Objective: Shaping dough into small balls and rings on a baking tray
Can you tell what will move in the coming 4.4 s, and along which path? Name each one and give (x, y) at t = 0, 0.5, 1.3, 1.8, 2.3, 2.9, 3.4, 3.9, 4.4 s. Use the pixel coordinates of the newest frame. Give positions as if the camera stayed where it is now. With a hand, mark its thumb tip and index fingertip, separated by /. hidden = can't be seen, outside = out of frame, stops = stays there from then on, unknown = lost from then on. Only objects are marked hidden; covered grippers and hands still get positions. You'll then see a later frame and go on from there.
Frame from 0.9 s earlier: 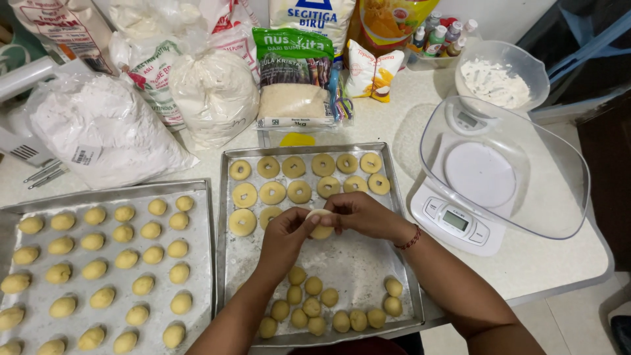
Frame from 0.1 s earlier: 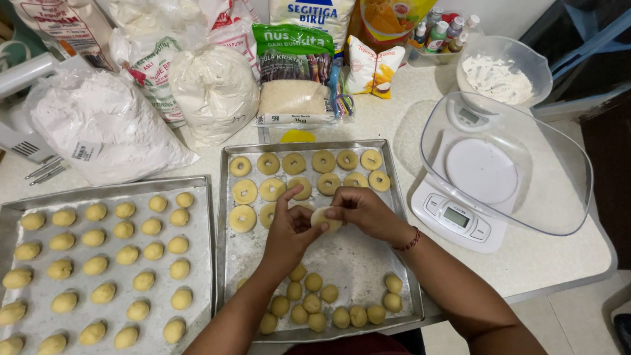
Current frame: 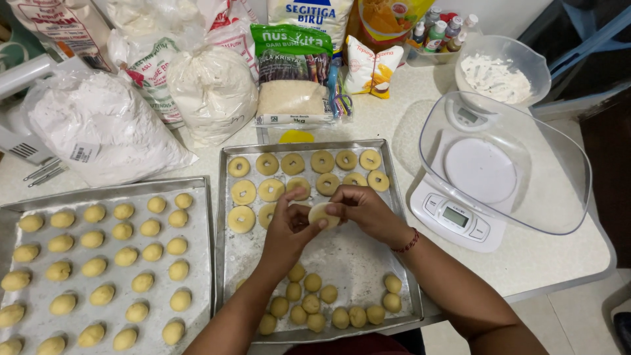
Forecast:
left hand: (328, 225)/(307, 193) (331, 228)/(325, 231) (326, 221)/(319, 223) (323, 216)/(319, 215) (325, 220)/(317, 224) (324, 217)/(322, 217) (322, 217)/(323, 215) (324, 217)/(322, 215) (324, 221)/(326, 220)
right hand: (327, 208)/(327, 211) (324, 216)/(325, 217) (323, 213)/(320, 209) (323, 214)/(324, 213) (328, 209)/(328, 214) (323, 221)/(323, 215) stops

